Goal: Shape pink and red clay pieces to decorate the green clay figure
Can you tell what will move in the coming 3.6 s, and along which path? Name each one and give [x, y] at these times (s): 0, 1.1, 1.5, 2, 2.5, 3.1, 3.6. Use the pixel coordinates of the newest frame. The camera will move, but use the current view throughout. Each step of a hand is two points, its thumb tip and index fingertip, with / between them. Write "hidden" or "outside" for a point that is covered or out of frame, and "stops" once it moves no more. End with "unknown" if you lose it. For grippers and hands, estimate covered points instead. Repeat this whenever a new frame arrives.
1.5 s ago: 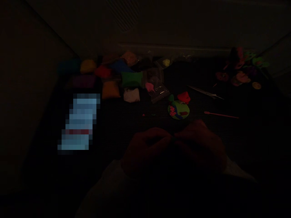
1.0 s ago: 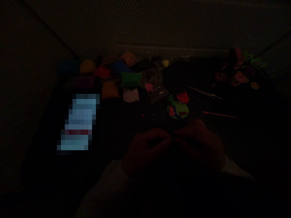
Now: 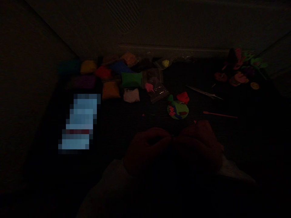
left hand: [171, 139]/[172, 139] [167, 116]/[167, 115] [166, 116]/[167, 115] [166, 115]/[167, 112] stops
right hand: [180, 146]/[175, 139] [182, 115]/[175, 114] [182, 114]/[174, 115] [182, 114]/[174, 115] [180, 116]/[175, 112] [181, 116]/[175, 116] [181, 114]/[174, 112]

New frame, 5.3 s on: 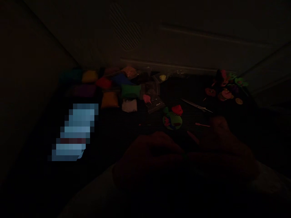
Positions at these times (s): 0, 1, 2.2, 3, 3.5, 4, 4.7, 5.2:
small dark green clay piece: [184, 154] [183, 153] [182, 151] [177, 145] [172, 143] [175, 145] stops
metal scissors with dark handles: [202, 108] [202, 108] [202, 108] [202, 107] [207, 125] [218, 165] [214, 161] [214, 162]
left hand: [176, 157]/[184, 155] [179, 158]/[181, 155] [177, 157]/[179, 154] [169, 148]/[173, 143] [164, 147]/[168, 143] [170, 148]/[171, 146] [172, 148]/[171, 144] [171, 149]/[171, 146]
right hand: [198, 156]/[185, 149] [196, 160]/[188, 156] [192, 158]/[186, 152] [211, 116]/[208, 108] [245, 131]/[239, 115] [242, 180]/[227, 156] [239, 183]/[224, 158] unknown

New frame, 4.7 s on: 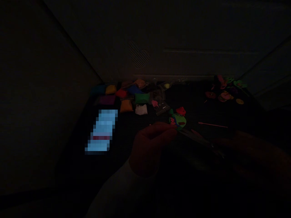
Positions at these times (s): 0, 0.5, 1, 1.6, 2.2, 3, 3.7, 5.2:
metal scissors with dark handles: [213, 147] [213, 148] [212, 149] [212, 150] [211, 150] [206, 147] [208, 148] [203, 143]
left hand: [176, 131]/[175, 129] [175, 131]/[175, 130] [174, 131]/[175, 130] [175, 132]/[175, 130] [176, 132]/[176, 131] [159, 133]/[160, 131] [159, 126]/[159, 128] [150, 108]/[174, 108]

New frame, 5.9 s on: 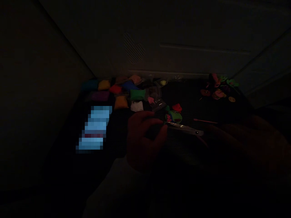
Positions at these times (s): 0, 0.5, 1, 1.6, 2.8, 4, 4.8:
small dark green clay piece: [166, 124] [166, 123] [170, 124] [173, 122] [185, 127] [184, 133] [187, 135]
metal scissors with dark handles: [197, 133] [200, 132] [208, 110] [200, 107] stops
left hand: [163, 127]/[161, 123] [162, 125]/[161, 123] [168, 125]/[167, 125] [169, 123]/[169, 122] [181, 130]/[182, 130] [183, 133]/[185, 134] [183, 141]/[184, 138]
right hand: [221, 145]/[204, 129] [222, 144]/[206, 128] [210, 116]/[207, 109] [206, 109]/[203, 109] [189, 135]/[190, 131] [195, 142]/[191, 139] [195, 141]/[192, 133]

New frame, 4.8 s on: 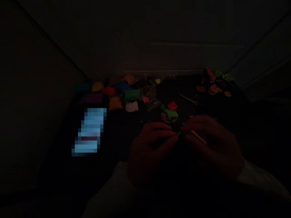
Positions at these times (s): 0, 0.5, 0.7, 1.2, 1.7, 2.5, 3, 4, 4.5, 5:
small dark green clay piece: [179, 133] [181, 136] [181, 136] [181, 139] [182, 143] [176, 121] [174, 114] [174, 113] hidden hidden
left hand: [176, 140]/[177, 136] [177, 142]/[179, 137] [176, 143]/[179, 137] [178, 140]/[178, 141] [181, 145]/[181, 145] [156, 129]/[156, 127] [157, 130]/[158, 128] [166, 132]/[168, 126] [167, 134]/[169, 129] [167, 136]/[168, 130]
right hand: [188, 139]/[184, 131] [185, 139]/[183, 135] [185, 139]/[183, 135] [191, 143]/[185, 134] [196, 147]/[187, 144] [183, 130]/[179, 127] [179, 113]/[177, 112] [179, 111]/[177, 111] [176, 112]/[175, 113] [174, 112]/[174, 112]

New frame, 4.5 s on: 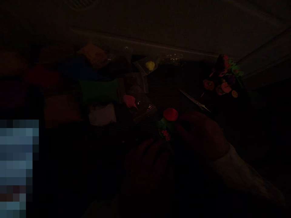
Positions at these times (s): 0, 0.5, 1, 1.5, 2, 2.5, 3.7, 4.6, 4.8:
small dark green clay piece: hidden hidden hidden hidden [174, 154] [193, 187] [188, 180] [192, 184] [193, 183]
left hand: [167, 164]/[169, 155] [167, 169]/[169, 159] [168, 169]/[170, 159] [165, 168]/[169, 159] [159, 157]/[163, 149] [189, 194]/[186, 174] [183, 193]/[187, 184] [188, 193]/[186, 182] [187, 194]/[185, 182]
right hand: [179, 125]/[177, 123] [177, 124]/[176, 123] [179, 126]/[177, 125] [185, 134]/[183, 133] [189, 164]/[185, 164] [208, 202]/[202, 200] [196, 191]/[189, 180] [199, 193]/[195, 186] [206, 192]/[201, 183]

